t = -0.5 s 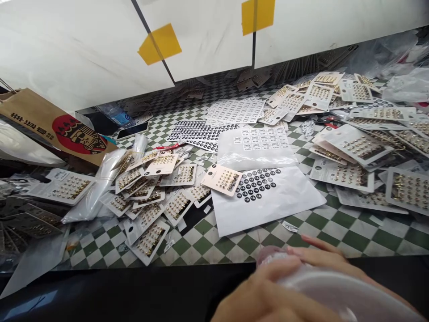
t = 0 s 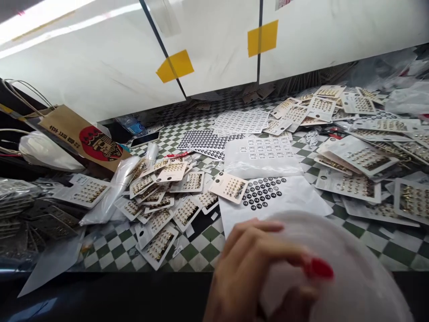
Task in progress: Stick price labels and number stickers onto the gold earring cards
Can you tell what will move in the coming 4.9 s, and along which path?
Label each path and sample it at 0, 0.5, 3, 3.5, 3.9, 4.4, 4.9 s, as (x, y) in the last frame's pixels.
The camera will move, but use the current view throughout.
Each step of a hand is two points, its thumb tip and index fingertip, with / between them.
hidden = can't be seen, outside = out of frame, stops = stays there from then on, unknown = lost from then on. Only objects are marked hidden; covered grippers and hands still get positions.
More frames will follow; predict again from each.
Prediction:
plastic cup with red straw: (322, 268) (279, 195) (148, 133) stops
gold earring card: (229, 187) (229, 187) (248, 237) (135, 170) stops
gold earring card: (362, 157) (362, 157) (362, 157) (362, 157) (364, 155) (385, 147) (280, 210)
sheet of round black number stickers: (273, 199) (273, 199) (273, 199) (273, 199) (273, 199) (273, 199) (262, 205)
left hand: (321, 296)/(312, 263) (213, 235)/(224, 218) (239, 203)/(227, 209) (122, 165)/(111, 168) (213, 161)/(217, 165) (236, 175)/(239, 173) (231, 204)/(225, 199)

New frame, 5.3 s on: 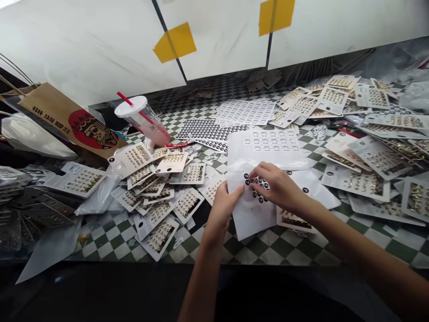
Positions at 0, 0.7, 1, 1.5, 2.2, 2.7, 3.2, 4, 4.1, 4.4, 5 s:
gold earring card: (295, 211) (295, 211) (295, 211) (302, 206) (311, 214) (309, 220) (334, 267) (293, 221) stops
sheet of white price labels: (267, 148) (267, 148) (267, 148) (267, 148) (267, 148) (267, 148) (267, 148) (263, 148) (263, 147) (259, 154) (258, 164)
round black number sticker: hidden (262, 179) (267, 199) (277, 196) (310, 195) (312, 198) hidden hidden hidden hidden hidden
left hand: (245, 183)/(242, 178) (238, 191)/(230, 184) (268, 197)/(266, 207) (278, 196)/(276, 197) (305, 194)/(295, 184) (309, 195)/(300, 190) (312, 219)/(333, 220) (244, 145)/(231, 138) (249, 143)/(241, 141) (255, 152)/(252, 145) (258, 170)/(263, 157)
right hand: (254, 183)/(255, 185) (265, 181)/(265, 188) (274, 205)/(270, 205) (307, 197)/(313, 193) (310, 202)/(303, 196) (312, 204)/(306, 201) (310, 202)/(313, 219) (247, 152)/(247, 132) (247, 152)/(247, 131) (255, 155)/(252, 139) (262, 158)/(265, 153)

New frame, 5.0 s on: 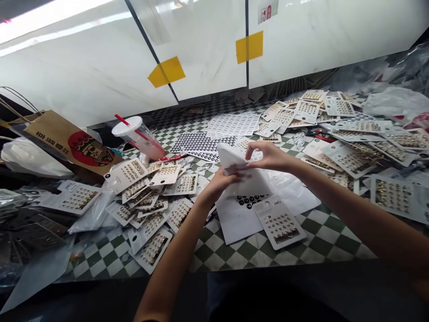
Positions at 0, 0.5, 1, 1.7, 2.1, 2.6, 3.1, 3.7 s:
gold earring card: (280, 223) (280, 223) (280, 223) (281, 232) (283, 234) (285, 234) (309, 263) hidden
sheet of white price labels: (245, 172) (242, 172) (264, 163) stops
small white price label: hidden hidden (254, 183) (271, 209) (282, 217) (280, 216) hidden hidden
left hand: (242, 177)/(247, 165) (238, 176)/(242, 169) (250, 181)/(249, 184) (267, 210)/(258, 206) (276, 213)/(266, 206) (276, 213)/(266, 205) (269, 219)/(278, 207) unknown
right hand: (245, 165)/(248, 161) (241, 163)/(245, 161) (256, 188)/(256, 194) (275, 210)/(268, 204) (287, 218)/(275, 206) (284, 216)/(273, 207) (276, 209)/(275, 215) (334, 197)/(325, 201)

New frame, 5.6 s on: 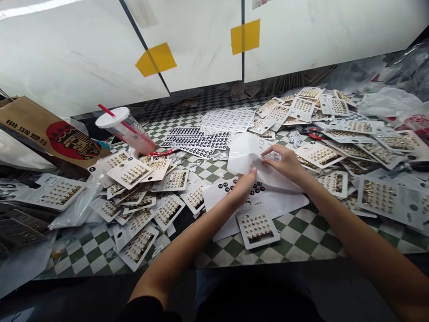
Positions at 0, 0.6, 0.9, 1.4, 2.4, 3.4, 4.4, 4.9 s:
gold earring card: (257, 226) (257, 226) (257, 226) (257, 230) (259, 238) (257, 234) (266, 240) (265, 241)
sheet of round black number stickers: (253, 201) (253, 201) (253, 201) (253, 201) (253, 201) (253, 201) (250, 203) (248, 210)
small white price label: hidden (269, 146) (256, 190) (246, 209) (257, 217) hidden hidden hidden
left hand: (257, 167)/(258, 167) (249, 171)/(252, 171) (249, 190)/(248, 203) (240, 211)/(240, 217) (250, 215)/(250, 221) (247, 226)/(239, 220) (234, 194)/(231, 184) (222, 192)/(224, 197)
right hand: (261, 158)/(262, 157) (267, 149)/(268, 153) (265, 198)/(261, 202) (260, 210)/(261, 208) (261, 220)/(252, 207) (258, 213)/(259, 215) (269, 214)/(263, 197) (225, 193)/(223, 192)

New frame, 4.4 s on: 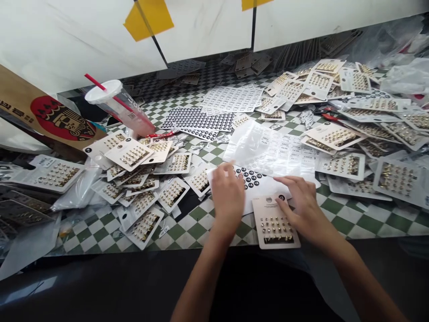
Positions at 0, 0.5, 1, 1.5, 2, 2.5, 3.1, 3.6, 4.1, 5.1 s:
gold earring card: (276, 221) (274, 223) (274, 223) (274, 223) (276, 220) (281, 228) (281, 226) stops
sheet of round black number stickers: (258, 185) (256, 193) (256, 195) (256, 192) stops
round black number sticker: hidden hidden hidden (241, 165) (259, 190) (274, 199) (274, 200) (279, 200) (280, 201) hidden
left hand: (241, 176)/(238, 166) (229, 174)/(230, 179) (229, 177)/(232, 180) (224, 174)/(221, 172) (257, 192)/(260, 196) (269, 199)/(270, 206) (271, 199)/(272, 206) (275, 199)/(277, 207) (279, 201)/(277, 209) (274, 203)/(276, 209)
right hand: (278, 197)/(272, 179) (231, 175)/(230, 174) (234, 173)/(233, 176) (245, 165)/(244, 171) (279, 201)/(281, 190) (280, 208)/(281, 204) (284, 197)/(273, 197) (295, 195)/(275, 197) (294, 201)/(275, 196) (282, 205)/(280, 201)

